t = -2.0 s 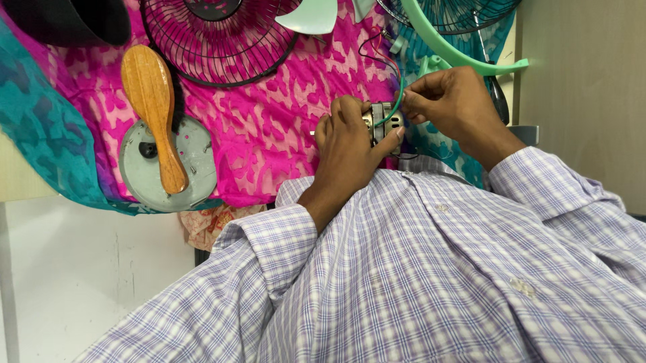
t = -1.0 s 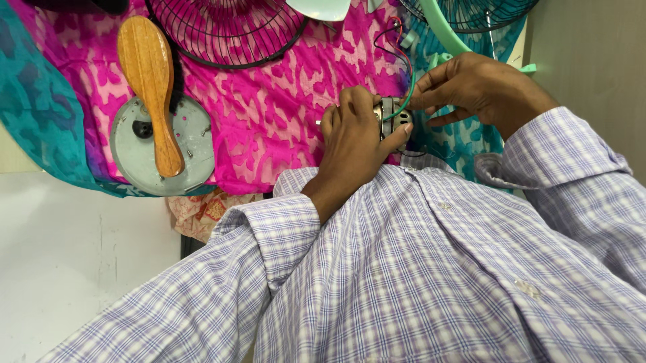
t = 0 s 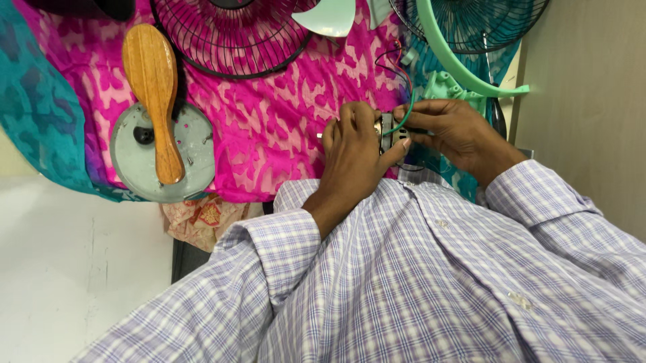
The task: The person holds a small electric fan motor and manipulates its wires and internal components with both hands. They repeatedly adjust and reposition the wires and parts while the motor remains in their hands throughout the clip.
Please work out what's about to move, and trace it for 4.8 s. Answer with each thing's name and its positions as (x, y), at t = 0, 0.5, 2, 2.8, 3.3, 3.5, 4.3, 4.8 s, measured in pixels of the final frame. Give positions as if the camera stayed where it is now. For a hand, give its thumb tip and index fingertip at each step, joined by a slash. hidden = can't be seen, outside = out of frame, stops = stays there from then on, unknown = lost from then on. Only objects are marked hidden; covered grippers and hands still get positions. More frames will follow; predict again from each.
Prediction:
right hand: (406, 115)/(398, 113) (403, 113)/(385, 112) (405, 113)/(382, 119) (404, 105)/(379, 116) (391, 107)/(384, 130) (401, 118)/(382, 120) (389, 106)/(380, 127) (393, 108)/(384, 131)

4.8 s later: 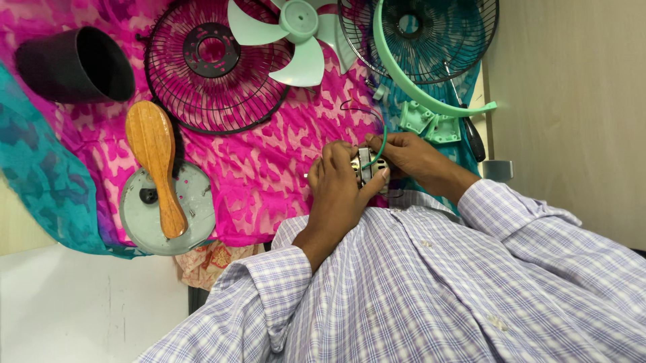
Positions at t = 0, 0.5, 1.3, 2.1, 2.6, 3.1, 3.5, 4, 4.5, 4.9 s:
right hand: (369, 139)/(366, 159) (369, 137)/(367, 156) (371, 141)/(370, 157) (372, 139)/(371, 158) (372, 143)/(364, 154) (381, 145)/(369, 156) (379, 145)/(371, 156) (375, 148)/(360, 155) (371, 145)/(358, 157) (370, 144)/(357, 147)

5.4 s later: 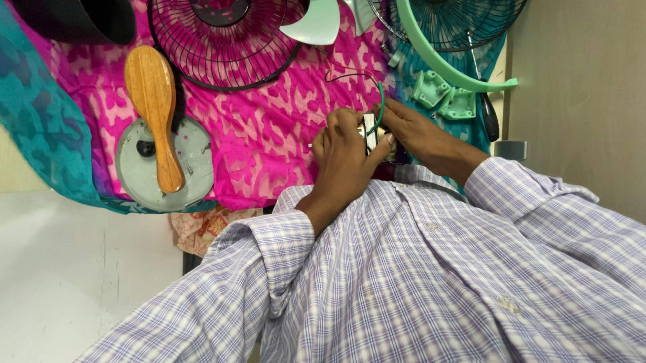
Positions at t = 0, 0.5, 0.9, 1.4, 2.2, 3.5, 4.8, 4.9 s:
small metal fan motor with wires: (370, 134) (372, 125) (372, 127) (374, 132) (377, 138) (359, 114) (356, 121) (356, 121)
left hand: (389, 141)/(360, 115) (391, 134)/(355, 111) (387, 145)/(355, 106) (389, 151)/(356, 110) (393, 167)/(353, 136) (362, 137)/(355, 88) (350, 140)/(345, 97) (347, 144)/(346, 99)
right hand: (382, 110)/(362, 113) (387, 97)/(366, 110) (380, 101)/(367, 111) (375, 99)/(365, 116) (383, 113)/(379, 127) (386, 95)/(382, 85) (367, 92)/(357, 99) (366, 88)/(359, 99)

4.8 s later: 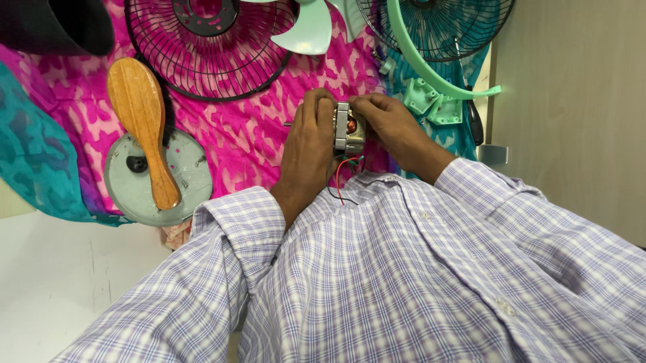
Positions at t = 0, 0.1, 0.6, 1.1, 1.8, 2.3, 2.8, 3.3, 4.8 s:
left hand: (337, 149)/(332, 105) (334, 152)/(333, 108) (337, 150)/(335, 109) (335, 156)/(337, 112) (334, 155)/(336, 113) (335, 156)/(337, 111) (340, 156)/(335, 112) (340, 160)/(336, 111) (355, 151)/(333, 101)
right hand: (355, 100)/(345, 107) (353, 96)/(347, 108) (359, 101)/(349, 109) (364, 107)/(353, 107) (355, 99)/(349, 116) (359, 108)/(358, 108) (353, 107)/(357, 112) (353, 101)/(351, 112) (383, 91)/(358, 107)

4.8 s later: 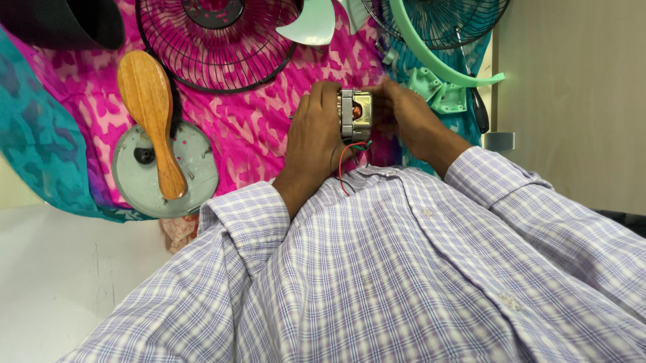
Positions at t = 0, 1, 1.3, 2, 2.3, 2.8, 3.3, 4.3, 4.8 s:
small metal fan motor with wires: (350, 115) (356, 100) (357, 104) (357, 105) (357, 94) (367, 82) (372, 96) (344, 75) (340, 72)
left hand: (360, 139)/(339, 88) (348, 128)/(341, 72) (348, 135)/(342, 77) (346, 136)/(343, 76) (363, 133)/(344, 71) (360, 71)/(351, 97) (362, 67)/(340, 91) (322, 89)/(312, 79) (325, 113)/(315, 100)
right hand: (388, 79)/(363, 97) (356, 132)/(371, 65) (358, 138)/(367, 77) (352, 151)/(361, 72) (361, 135)/(372, 53) (415, 62)/(375, 67) (355, 120)/(373, 68) (405, 124)/(394, 109) (393, 134)/(376, 120)

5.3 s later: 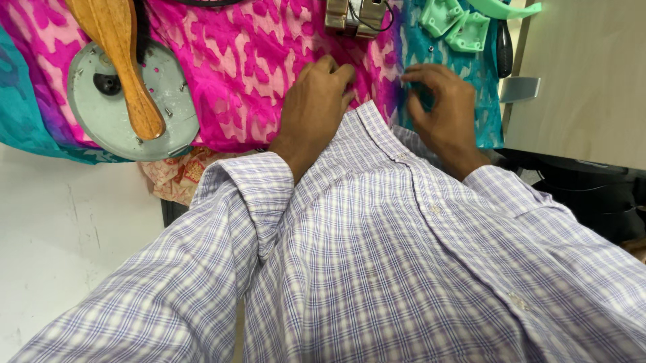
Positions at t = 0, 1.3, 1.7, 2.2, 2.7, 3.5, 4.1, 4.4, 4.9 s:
left hand: (350, 94)/(346, 77) (324, 57)/(334, 35) (330, 50)/(335, 36) (333, 50)/(338, 42) (338, 47)/(341, 40) (334, 43)/(339, 36) (329, 44)/(318, 39) (336, 45)/(319, 38) (329, 39)/(319, 45)
right hand: (414, 95)/(407, 79) (418, 74)/(425, 70) (399, 51)/(404, 23) (388, 47)/(393, 28) (376, 56)/(371, 41) (375, 67)/(369, 46) stops

